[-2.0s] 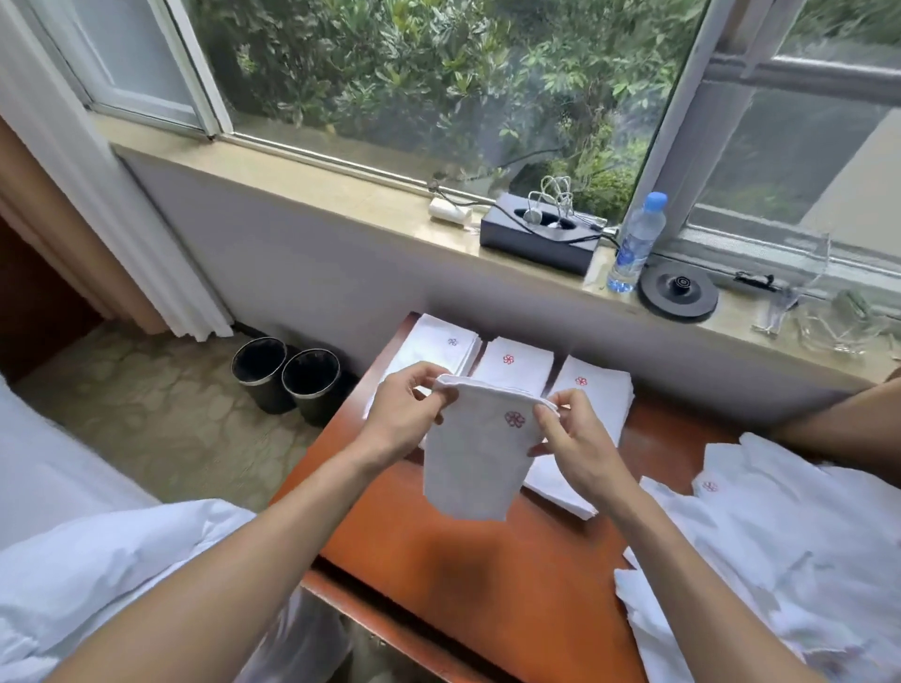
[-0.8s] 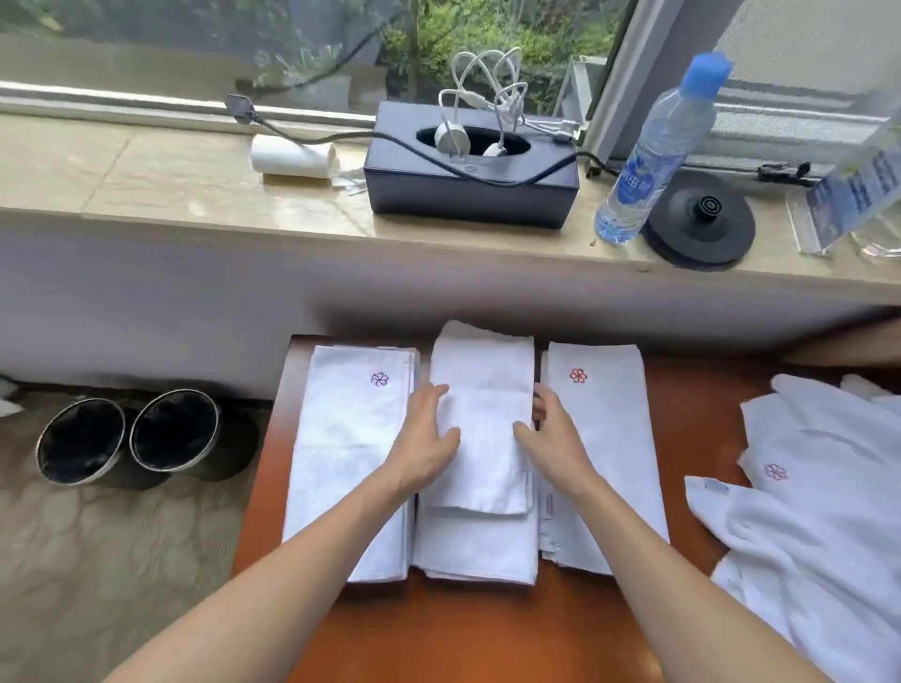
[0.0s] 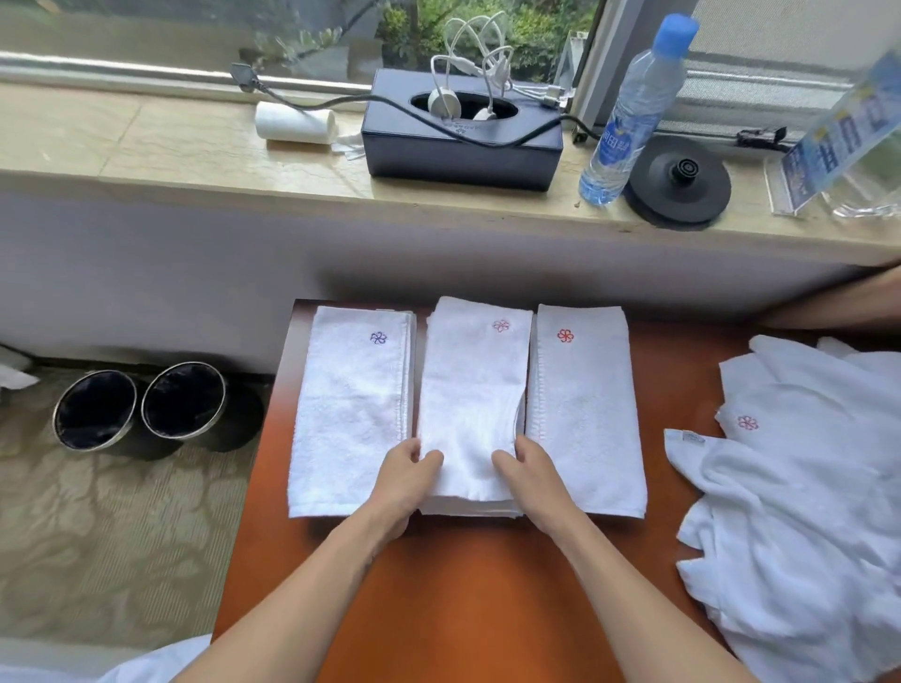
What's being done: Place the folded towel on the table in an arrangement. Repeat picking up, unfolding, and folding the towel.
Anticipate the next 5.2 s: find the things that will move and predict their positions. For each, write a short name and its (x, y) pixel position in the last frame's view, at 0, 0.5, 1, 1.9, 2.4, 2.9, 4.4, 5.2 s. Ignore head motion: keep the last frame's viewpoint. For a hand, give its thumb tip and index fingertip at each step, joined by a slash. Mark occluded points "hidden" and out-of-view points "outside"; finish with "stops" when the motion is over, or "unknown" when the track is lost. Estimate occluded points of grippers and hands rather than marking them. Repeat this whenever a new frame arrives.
left hand: (436, 457)/(434, 468) (436, 492)/(422, 455) (455, 459)/(458, 418) (473, 421)/(470, 333) (468, 413)/(476, 365) (521, 601)/(520, 543) outside outside
right hand: (497, 459)/(484, 457) (508, 490)/(514, 468) (505, 466)/(513, 421) (487, 413)/(496, 339) (504, 490)/(502, 422) (581, 622)/(570, 550) outside outside

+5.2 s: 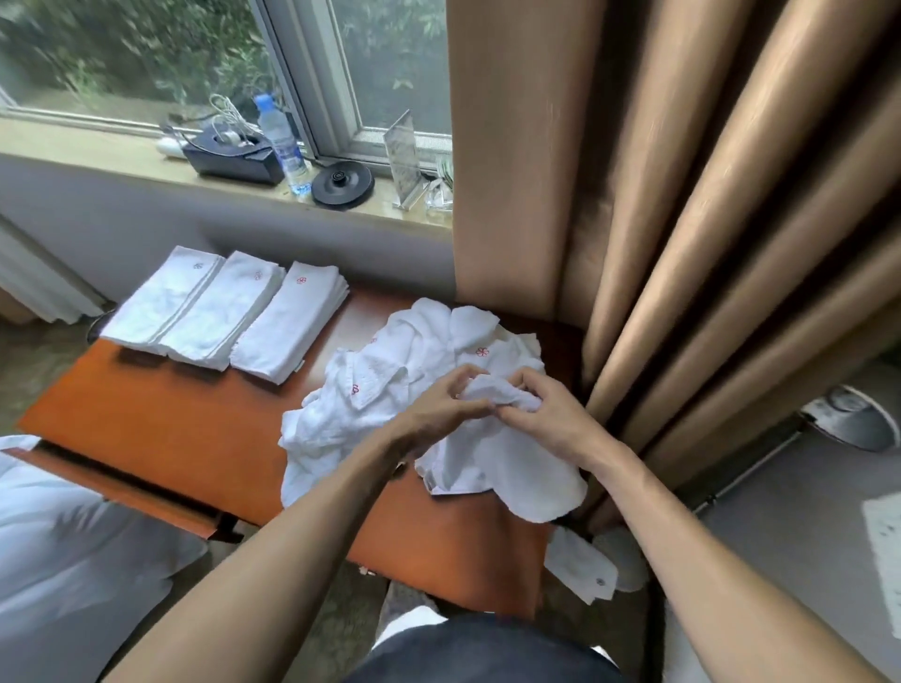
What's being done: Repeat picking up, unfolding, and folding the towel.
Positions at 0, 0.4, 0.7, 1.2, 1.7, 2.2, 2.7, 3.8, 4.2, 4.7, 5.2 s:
white towel with gray-blue flower: (518, 451) (523, 400) (515, 387) (513, 411) (518, 415) (534, 436) (519, 423) (539, 446) (543, 458) (548, 469) (515, 452)
left hand: (497, 409)/(496, 391) (489, 345)/(473, 347) (485, 336)/(467, 349) (506, 345)/(506, 342) (493, 364)/(520, 338) (492, 376)/(492, 364) (483, 346)/(474, 349) (518, 397)/(532, 419) (519, 402)/(540, 402) (547, 438)/(559, 412) (486, 393)/(513, 396)
right hand: (490, 406)/(503, 401) (553, 390)/(574, 391) (569, 383)/(580, 387) (582, 381)/(584, 373) (555, 393)/(559, 405) (550, 360)/(531, 349) (591, 399)/(578, 407) (534, 416)/(548, 417) (544, 411)/(568, 421) (544, 414)/(567, 423) (566, 426)/(584, 430)

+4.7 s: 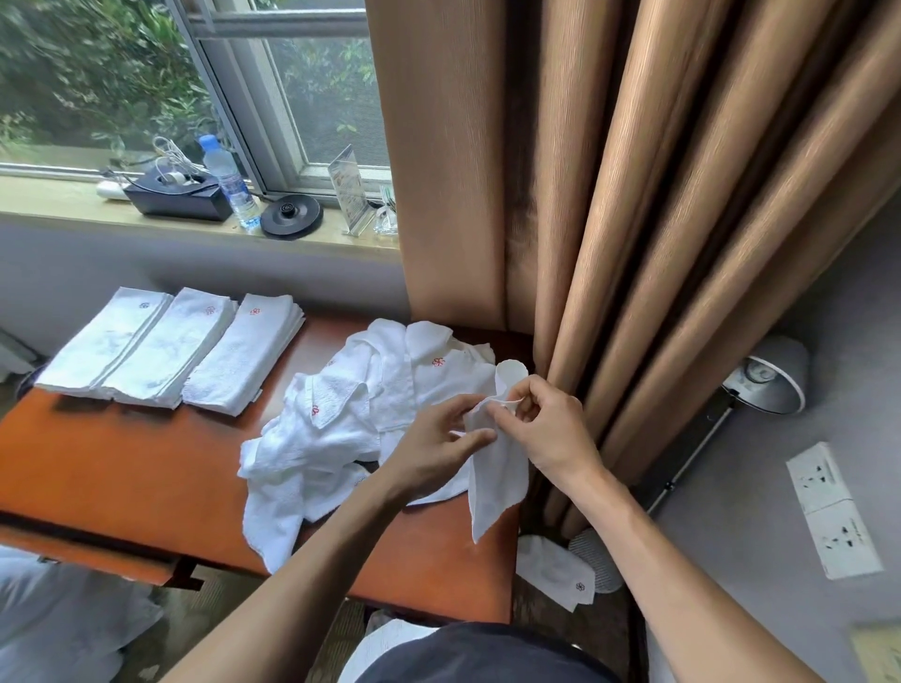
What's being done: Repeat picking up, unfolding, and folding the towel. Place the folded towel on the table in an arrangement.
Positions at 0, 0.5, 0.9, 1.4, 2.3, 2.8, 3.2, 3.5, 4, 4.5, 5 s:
white towel with gray-blue flower: (496, 453) (466, 444) (469, 432) (413, 450) (153, 419) (109, 406) (105, 370) (107, 340) (157, 328) (221, 342) (244, 347)
left hand: (492, 424)/(499, 399) (434, 392)/(458, 391) (415, 386)/(429, 377) (395, 400)/(399, 379) (104, 372)/(124, 374) (51, 360)/(44, 350) (56, 324)/(50, 317) (76, 302)/(61, 299) (142, 275)/(131, 272) (215, 281)/(213, 278) (224, 333)/(238, 322)
right hand: (488, 405)/(509, 410) (509, 416)/(526, 417) (490, 404)/(501, 386) (400, 365)/(382, 380) (176, 391)/(175, 383) (136, 365)/(131, 364) (123, 329)/(123, 315) (119, 320)/(120, 316) (171, 289)/(177, 295) (251, 287)/(259, 286) (252, 341)/(268, 323)

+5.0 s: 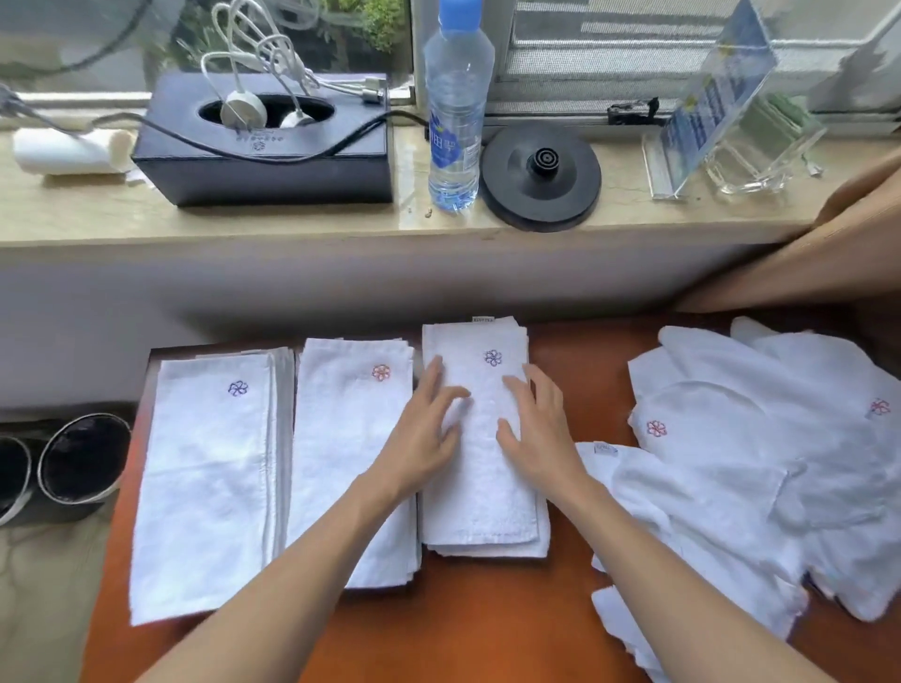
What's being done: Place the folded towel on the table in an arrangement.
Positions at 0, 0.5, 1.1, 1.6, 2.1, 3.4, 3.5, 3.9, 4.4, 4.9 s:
white towel with purple flower: hidden hidden hidden hidden (885, 511) outside outside outside outside outside
left hand: (451, 423)/(467, 398) (470, 534)/(475, 481) (634, 676)/(635, 605) outside (884, 651)/(861, 582) outside outside outside outside outside
right hand: (506, 425)/(510, 383) (529, 542)/(525, 490) outside/(723, 640) outside outside outside outside outside outside outside

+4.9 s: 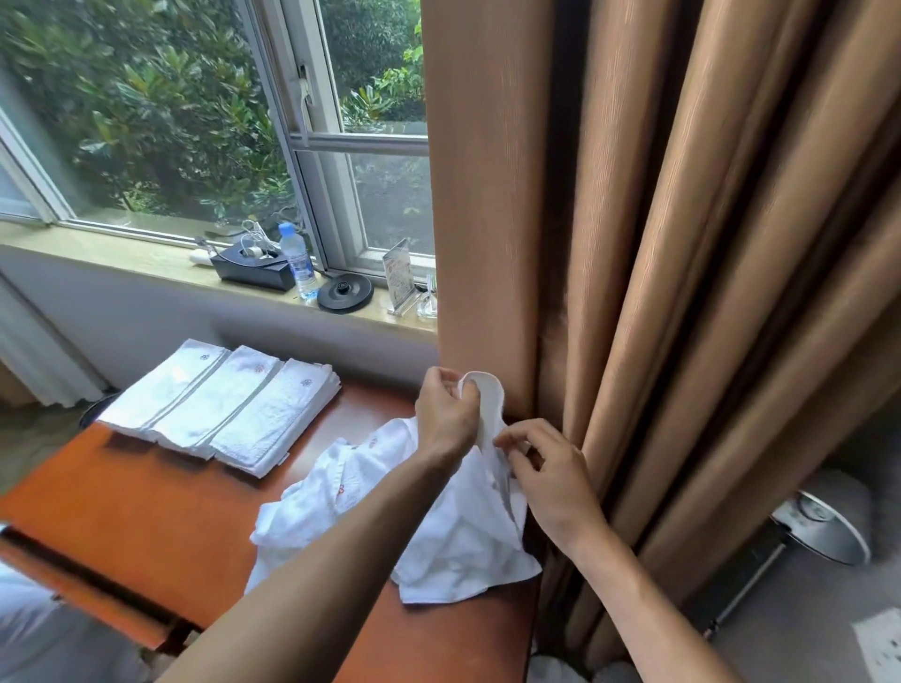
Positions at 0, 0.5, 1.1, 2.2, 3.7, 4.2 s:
white towel with purple flower: (490, 451) (473, 479) (474, 491) (472, 502) (290, 512) (117, 477)
left hand: (467, 374)/(460, 379) (438, 409)/(433, 405) (433, 420)/(427, 409) (418, 435)/(424, 438) (235, 456)/(240, 461) (70, 444)/(71, 447)
right hand: (510, 449)/(496, 446) (473, 484)/(483, 460) (499, 479)/(499, 474) (519, 462)/(507, 454) (337, 437)/(326, 438) (175, 436)/(124, 439)

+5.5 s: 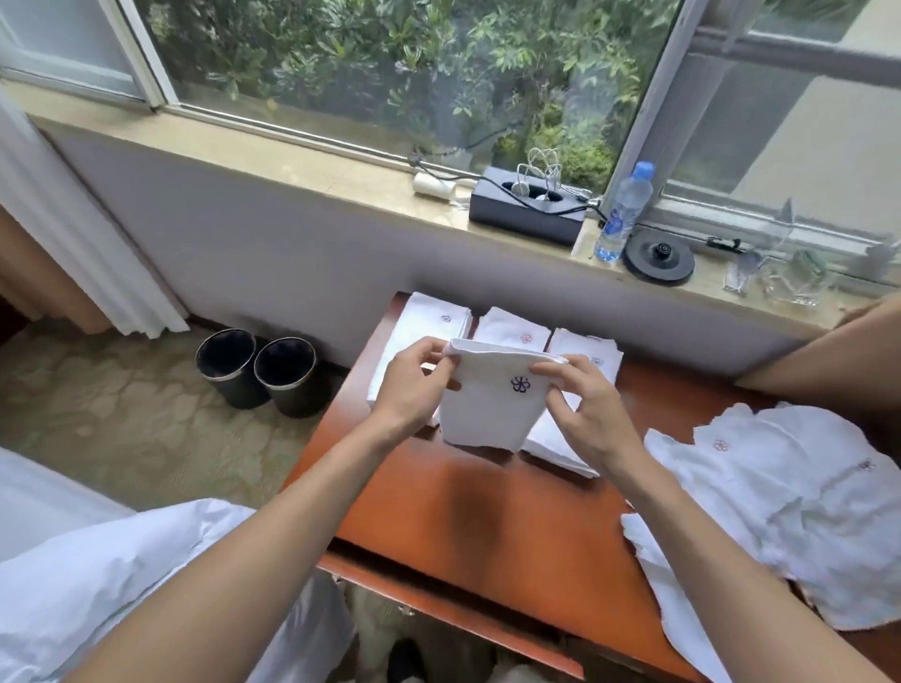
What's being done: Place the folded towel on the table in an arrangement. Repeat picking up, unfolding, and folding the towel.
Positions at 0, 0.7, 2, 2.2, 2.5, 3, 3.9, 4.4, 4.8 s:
white towel with purple flower: (491, 396) (508, 361) (492, 370) stops
white hand towel: hidden hidden hidden hidden hidden (746, 522) (772, 510) outside outside
left hand: (457, 345)/(456, 359) (496, 292)/(494, 303) (461, 412)/(474, 398) (459, 432)/(473, 414) (484, 466)/(500, 440) (649, 578)/(665, 546) (733, 538)/(745, 516) outside outside
right hand: (557, 389)/(531, 371) (565, 332)/(546, 319) (497, 432)/(504, 402) (496, 456)/(502, 426) (530, 495)/(539, 465) (723, 619)/(728, 573) (781, 546)/(755, 531) outside outside

